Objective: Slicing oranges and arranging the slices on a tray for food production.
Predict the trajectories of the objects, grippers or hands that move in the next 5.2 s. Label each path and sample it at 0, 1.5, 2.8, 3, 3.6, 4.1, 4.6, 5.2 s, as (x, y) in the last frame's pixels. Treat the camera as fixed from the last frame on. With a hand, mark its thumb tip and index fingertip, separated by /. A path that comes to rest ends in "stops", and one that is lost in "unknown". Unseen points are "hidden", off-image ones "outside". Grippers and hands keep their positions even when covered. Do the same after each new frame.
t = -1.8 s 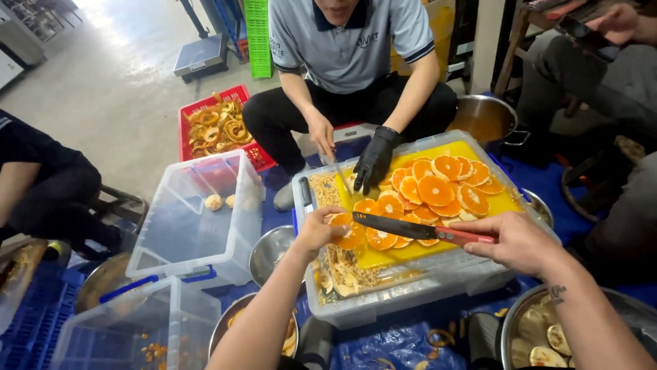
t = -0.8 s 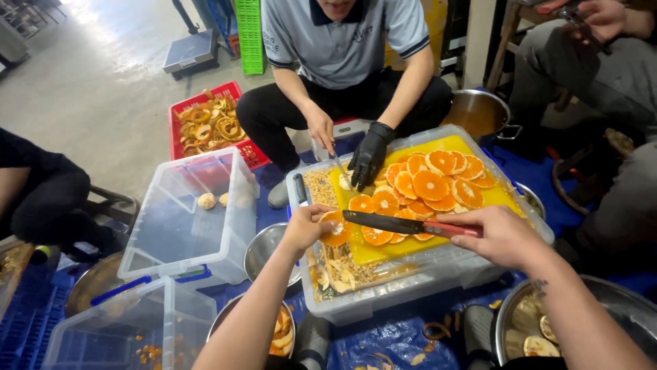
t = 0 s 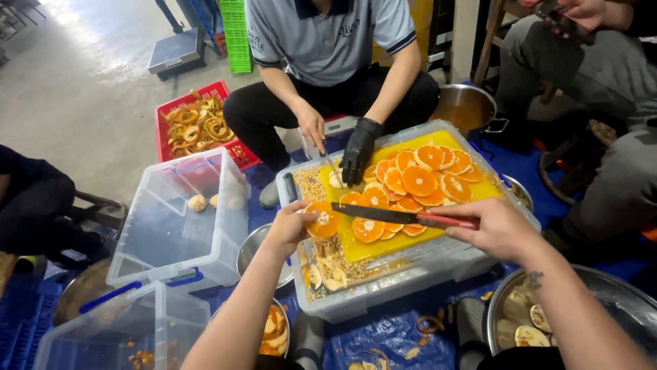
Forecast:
red-handled knife: (406, 218) (402, 217) (398, 217) (396, 227) (427, 213) (430, 215) (423, 228) (414, 235)
orange slice: (320, 220) (321, 213) (321, 214) (322, 216) (342, 232) (352, 227) (357, 237) (356, 243)
left hand: (317, 212)/(316, 202) (319, 207)/(314, 197) (316, 206)/(315, 199) (317, 205)/(316, 199) (345, 227)/(349, 218) (350, 228)/(348, 204) (352, 235)/(355, 223) (342, 238)/(344, 225)
right hand: (448, 235)/(429, 212) (444, 234)/(427, 212) (441, 235)/(424, 212) (436, 240)/(417, 219) (464, 230)/(453, 209) (466, 232)/(453, 211) (460, 242)/(446, 223) (454, 246)/(437, 227)

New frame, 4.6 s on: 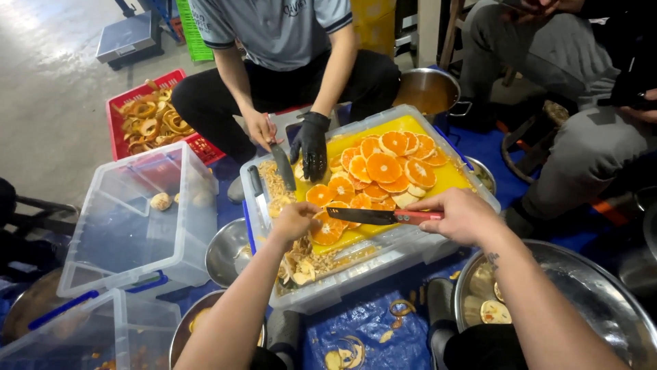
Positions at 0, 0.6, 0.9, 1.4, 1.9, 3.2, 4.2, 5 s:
red-handled knife: (386, 217) (378, 224) (373, 225) (371, 235) (370, 226) (386, 226) (383, 235) (383, 230)
orange slice: (325, 228) (324, 235) (323, 235) (318, 226) (316, 231) (329, 254) (323, 254) (322, 252)
left hand: (319, 227)/(322, 214) (309, 230)/(312, 217) (308, 232)/(309, 218) (306, 224)/(311, 211) (304, 224)/(309, 210) (325, 261)/(323, 248) (305, 241)/(319, 239) (310, 241)/(316, 229)
right hand: (422, 228)/(408, 210) (416, 233)/(400, 215) (414, 233)/(396, 217) (416, 237)/(395, 221) (415, 233)/(393, 218) (428, 233)/(409, 216) stops

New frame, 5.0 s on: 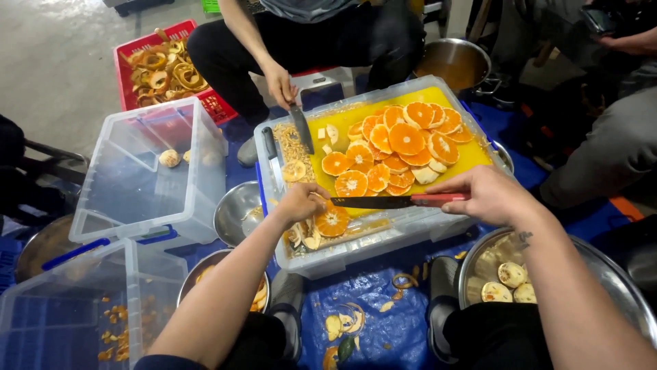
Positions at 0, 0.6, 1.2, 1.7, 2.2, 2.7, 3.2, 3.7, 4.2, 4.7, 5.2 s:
red-handled knife: (400, 201) (393, 207) (391, 208) (391, 207) (390, 208) (393, 204) (391, 208) (395, 204) (393, 197) (391, 197) (390, 190)
orange slice: (332, 220) (330, 223) (329, 226) (326, 224) (327, 225) (328, 220) (325, 213) (319, 213) (324, 210) (323, 208) (321, 202)
left hand: (321, 208)/(327, 197) (319, 208)/(326, 198) (320, 210)/(327, 200) (317, 205)/(324, 196) (322, 212)/(326, 209) (321, 206)/(322, 202) (318, 199)/(318, 195) (319, 205)/(320, 198) (320, 199)/(321, 192) (317, 198)/(320, 188) (315, 192)/(317, 184)
right hand: (444, 211)/(426, 193) (438, 211)/(418, 194) (436, 213)/(415, 198) (436, 212)/(417, 195) (432, 216)/(416, 198) (436, 211)/(421, 194) (436, 213)/(419, 196) (438, 212)/(422, 194) (435, 208)/(417, 190) stops

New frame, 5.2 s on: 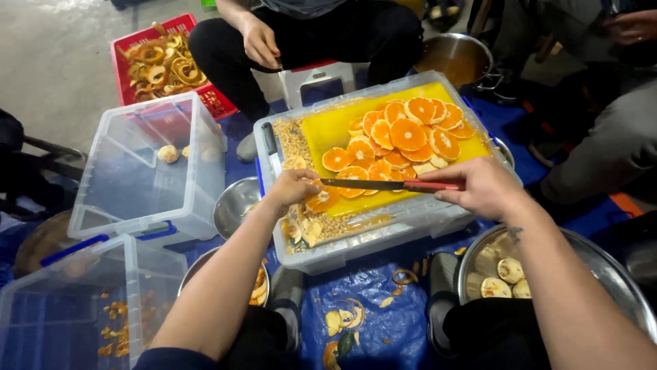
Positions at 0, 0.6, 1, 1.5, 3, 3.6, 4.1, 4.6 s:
red-handled knife: (391, 185) (393, 196) (395, 186) (391, 187) (385, 203) (380, 195) (382, 203) (378, 207)
orange slice: (321, 197) (320, 193) (321, 194) (318, 194) (312, 206) (302, 188) stops
left hand: (316, 187)/(318, 179) (317, 187)/(317, 178) (316, 187)/(317, 178) (317, 187)/(315, 179) (312, 215)/(311, 189) (300, 194)/(294, 176) (297, 193)/(294, 174) (299, 188)/(295, 171)
right hand: (437, 198)/(419, 179) (439, 204)/(421, 185) (444, 199)/(423, 182) (439, 195)/(416, 181) (423, 213)/(408, 197) (418, 211)/(401, 194) (414, 221)/(396, 205) (418, 223)/(401, 209)

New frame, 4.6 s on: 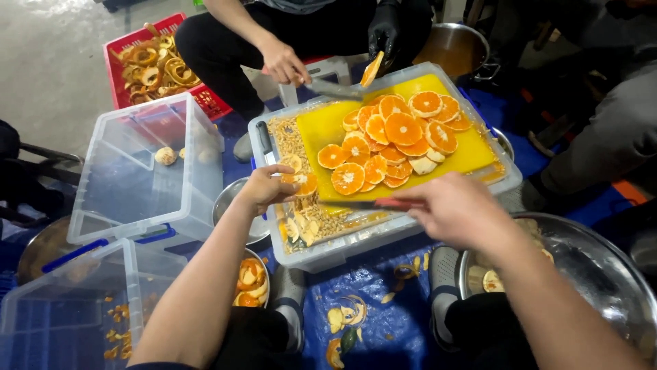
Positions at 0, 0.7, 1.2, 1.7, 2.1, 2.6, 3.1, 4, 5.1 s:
red-handled knife: (372, 205) (372, 173) (373, 171) (372, 170) (371, 171) (377, 173) (389, 180) (378, 192) (378, 184)
orange slice: (300, 183) (289, 156) (288, 151) (289, 151) (289, 151) (290, 157) (289, 160) (272, 196) (314, 212)
left hand: (295, 187)/(290, 170) (300, 162)/(291, 147) (300, 156)/(288, 142) (299, 156)/(286, 142) (301, 156)/(286, 142) (299, 162)/(291, 145) (299, 171)/(296, 143) (281, 198)/(269, 174) (308, 223)/(308, 211)
right hand: (412, 220)/(396, 205) (411, 189)/(404, 168) (413, 185)/(405, 165) (413, 187)/(406, 164) (408, 187)/(401, 165) (420, 190)/(408, 168) (439, 185)/(419, 176) (417, 198)/(403, 181) (415, 201)/(407, 188)

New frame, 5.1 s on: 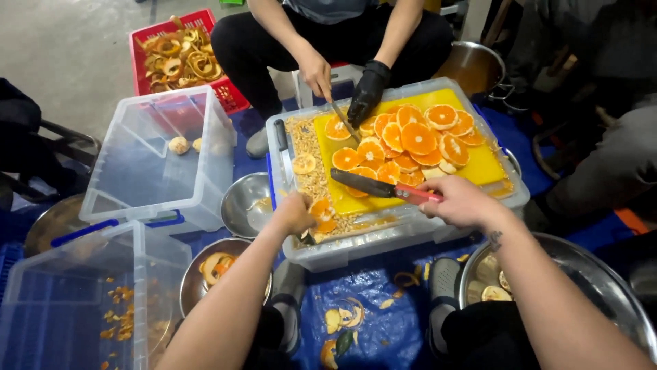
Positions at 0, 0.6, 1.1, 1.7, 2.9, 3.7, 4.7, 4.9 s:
red-handled knife: (388, 190) (382, 210) (387, 215) (384, 197) (410, 191) (406, 194) (407, 200) (405, 203)
orange slice: (321, 213) (314, 189) (315, 191) (311, 180) (320, 178) (321, 205) stops
left hand: (314, 223)/(315, 211) (306, 186)/(300, 176) (305, 187)/(305, 175) (309, 175)/(306, 163) (309, 166)/(310, 157) (319, 204)/(324, 185) (312, 203)/(313, 190) (319, 209)/(316, 198)
right hand: (422, 209)/(415, 197) (421, 245)/(400, 214) (427, 240)/(409, 212) (428, 223)/(411, 194) (453, 207)/(432, 189) (443, 206)/(430, 190) stops

